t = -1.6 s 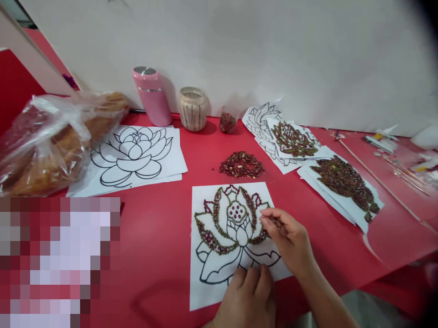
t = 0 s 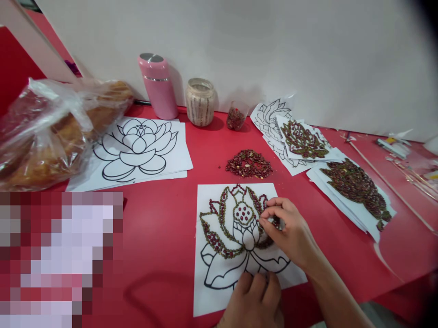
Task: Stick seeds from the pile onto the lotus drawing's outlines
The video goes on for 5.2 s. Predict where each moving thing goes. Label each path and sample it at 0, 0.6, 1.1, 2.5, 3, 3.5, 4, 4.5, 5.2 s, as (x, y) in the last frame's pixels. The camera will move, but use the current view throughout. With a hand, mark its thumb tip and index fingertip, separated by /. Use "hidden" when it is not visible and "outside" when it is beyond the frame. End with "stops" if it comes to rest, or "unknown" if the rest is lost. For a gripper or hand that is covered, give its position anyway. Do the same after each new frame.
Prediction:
small seed: hidden hidden hidden hidden (259, 165) (262, 204) (258, 222) (260, 219) hidden
right hand: (264, 218)/(264, 219) (263, 216)/(263, 221) (261, 218)/(261, 222) (266, 167)/(264, 168) (262, 168)/(262, 172) (268, 207)/(266, 209) (263, 224)/(261, 225) (264, 221)/(265, 219) (261, 220)/(263, 213)

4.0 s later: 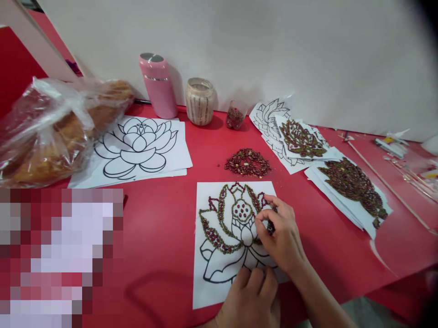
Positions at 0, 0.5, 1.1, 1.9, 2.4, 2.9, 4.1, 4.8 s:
small seed: hidden hidden hidden hidden (253, 166) (263, 159) (257, 219) hidden
right hand: (260, 221)/(259, 222) (262, 217)/(262, 216) (259, 217)/(261, 210) (262, 169)/(260, 170) (257, 167)/(257, 171) (265, 159)/(263, 163) (261, 223)/(261, 220) (258, 219)/(258, 211)

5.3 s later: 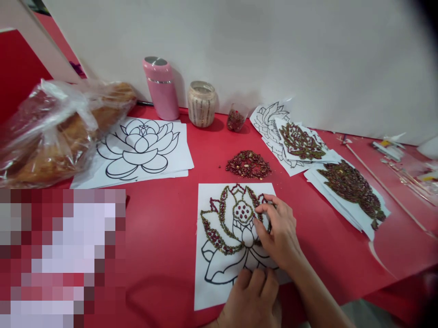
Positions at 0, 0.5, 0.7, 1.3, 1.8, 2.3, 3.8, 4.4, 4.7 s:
small seed: hidden hidden hidden (257, 167) (260, 210) (253, 218) hidden hidden hidden
left hand: (280, 291)/(273, 277) (274, 282)/(274, 277) (274, 279)/(274, 278) (287, 316)/(274, 282) (288, 307)/(273, 291) (292, 313)/(274, 291) (280, 289)/(273, 286) (276, 287)/(272, 288) (276, 286)/(273, 286)
right hand: (258, 219)/(257, 212) (267, 178)/(265, 173) (260, 169)/(260, 172) (259, 167)/(259, 171) (264, 211)/(262, 214) (259, 219)/(256, 221) (260, 215)/(255, 203) (258, 217)/(254, 205) (259, 217)/(254, 207)

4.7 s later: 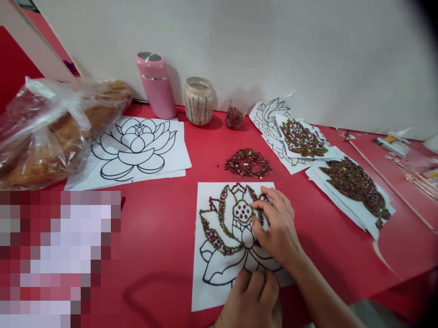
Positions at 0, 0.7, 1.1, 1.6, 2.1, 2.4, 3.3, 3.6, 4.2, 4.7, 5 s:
small seed: hidden hidden hidden hidden hidden hidden hidden (259, 166) (267, 162) (255, 206) (253, 219)
left hand: (276, 289)/(273, 288) (280, 293)/(273, 290) (276, 289)/(274, 280) (277, 293)/(272, 282) (276, 289)/(273, 281) (277, 292)/(271, 280) (269, 282)/(273, 278) unknown
right hand: (258, 217)/(254, 207) (258, 216)/(253, 205) (262, 215)/(260, 207) (259, 216)/(256, 207) (262, 214)/(259, 206) (260, 217)/(258, 207) (273, 174)/(269, 168) (262, 168)/(263, 171) (269, 165)/(266, 166) (263, 208)/(256, 208) (261, 220)/(253, 223)

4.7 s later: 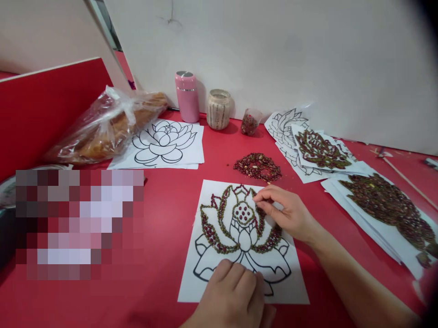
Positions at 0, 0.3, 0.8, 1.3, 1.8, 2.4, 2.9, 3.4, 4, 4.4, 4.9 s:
small seed: (255, 200) (252, 214) (248, 224) (249, 224) (253, 220) (250, 221) (248, 222) hidden hidden hidden hidden
left hand: (264, 294)/(263, 283) (264, 292)/(260, 284) (263, 289)/(261, 285) (263, 288)/(258, 286) (263, 289)/(256, 289) (263, 288)/(256, 290) (261, 286)/(258, 287) (262, 287)/(259, 279) (246, 271)/(249, 288) (253, 274)/(251, 290) (266, 289)/(257, 288)
right hand: (263, 203)/(256, 203) (260, 215)/(252, 218) (254, 225)/(250, 229) (255, 224)/(251, 227) (258, 220)/(257, 223) (257, 221)/(257, 227) (256, 221)/(254, 226) (269, 195)/(268, 197) (277, 172)/(276, 172) (270, 171)/(271, 176) (277, 170)/(276, 173)

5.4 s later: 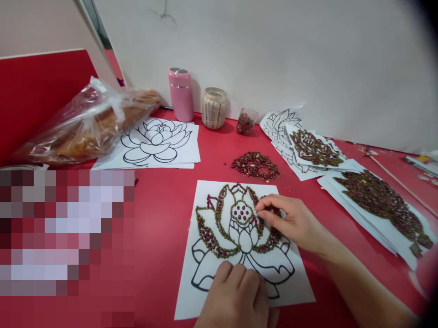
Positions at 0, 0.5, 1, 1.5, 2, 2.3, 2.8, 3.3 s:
small seed: (257, 210) (253, 220) (251, 224) hidden hidden hidden hidden hidden
right hand: (264, 213)/(260, 215) (261, 219)/(258, 225) (260, 227)/(258, 235) (267, 218)/(257, 220) (261, 222)/(259, 224) (260, 225)/(256, 228) (263, 223)/(259, 227) (261, 224)/(259, 231)

